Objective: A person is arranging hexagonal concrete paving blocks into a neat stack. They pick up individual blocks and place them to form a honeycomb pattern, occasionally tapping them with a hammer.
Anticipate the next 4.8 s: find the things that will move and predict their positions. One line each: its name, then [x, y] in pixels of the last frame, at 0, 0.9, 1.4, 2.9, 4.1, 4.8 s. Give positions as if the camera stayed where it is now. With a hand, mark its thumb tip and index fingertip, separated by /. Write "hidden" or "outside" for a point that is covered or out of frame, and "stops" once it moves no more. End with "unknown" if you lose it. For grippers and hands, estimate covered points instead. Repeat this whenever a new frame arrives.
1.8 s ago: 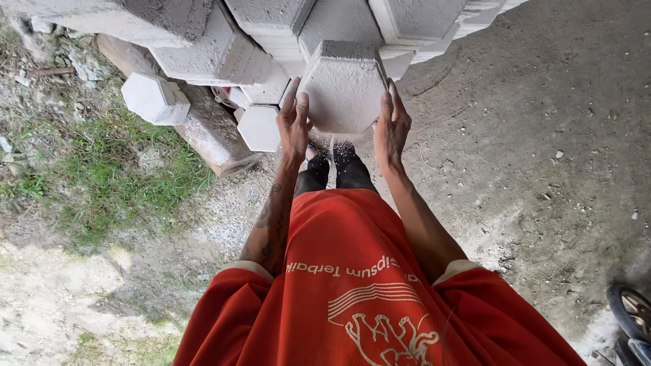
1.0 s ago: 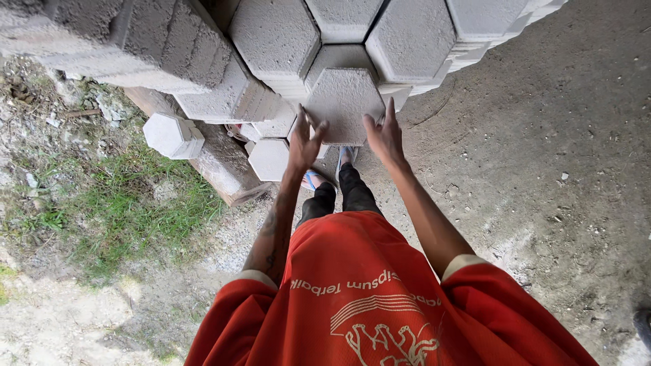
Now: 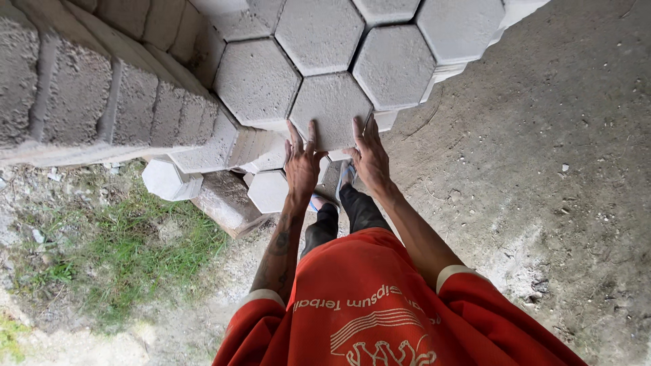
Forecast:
gray hexagonal paving block: hidden outside outside outside [115, 259] [300, 222]
left hand: [327, 152]/[313, 123] [343, 179]/[310, 159] [247, 186]/[242, 174] outside [60, 312]/[15, 287] [278, 226]/[274, 217]
right hand: [340, 148]/[353, 117] [356, 156]/[359, 123] [342, 152]/[353, 124] outside [147, 293]/[171, 244] [318, 217]/[329, 211]

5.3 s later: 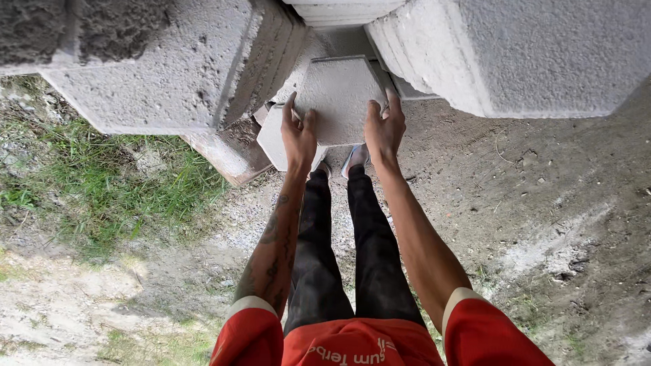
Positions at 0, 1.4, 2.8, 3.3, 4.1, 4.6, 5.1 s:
gray hexagonal paving block: [338, 100] [336, 67] stops
gray hexagonal paving block: hidden hidden hidden hidden [344, 352] [345, 159] [333, 108]
left hand: [309, 113]/[293, 94] [317, 170]/[317, 166] unknown
right hand: [376, 102]/[388, 85] [351, 168]/[358, 159] unknown

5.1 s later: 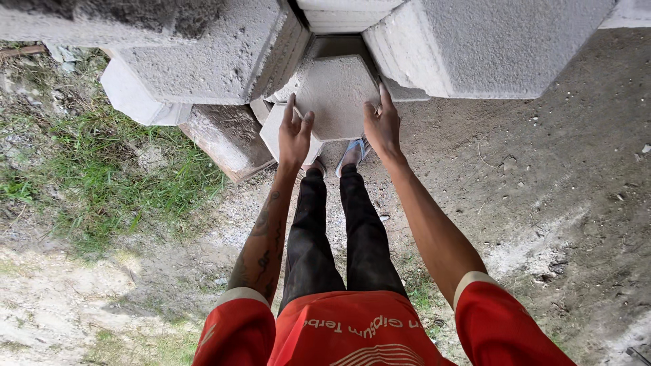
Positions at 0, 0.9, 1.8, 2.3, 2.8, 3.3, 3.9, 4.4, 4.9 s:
gray hexagonal paving block: [334, 98] [334, 77] [337, 59] stops
gray hexagonal paving block: hidden hidden hidden hidden hidden hidden outside [346, 219] [336, 112]
left hand: [310, 112]/[292, 93] [314, 112]/[328, 88] [268, 238]/[252, 217] unknown
right hand: [370, 104]/[381, 81] [347, 117]/[343, 89] [338, 212]/[347, 187] unknown

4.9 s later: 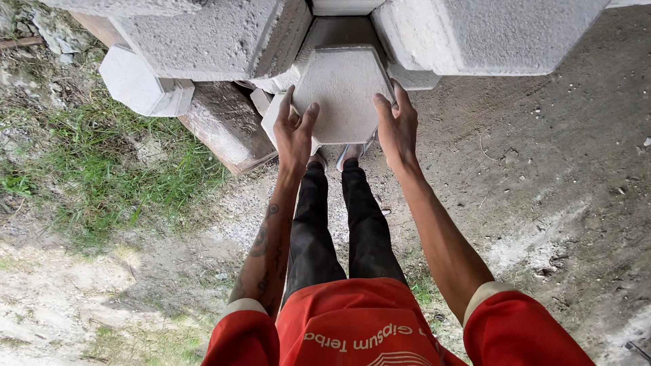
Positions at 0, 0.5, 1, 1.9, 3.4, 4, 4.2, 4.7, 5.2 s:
gray hexagonal paving block: [342, 96] [342, 98] [338, 77] [338, 55] stops
gray hexagonal paving block: hidden hidden hidden hidden hidden [335, 240] [348, 186] [341, 107] [343, 105]
left hand: [317, 105]/[293, 85] [335, 147]/[332, 111] [322, 110]/[332, 79] [296, 192]/[300, 206] unknown
right hand: [378, 94]/[391, 78] [343, 148]/[347, 112] [360, 106]/[349, 83] [351, 155]/[353, 132] unknown

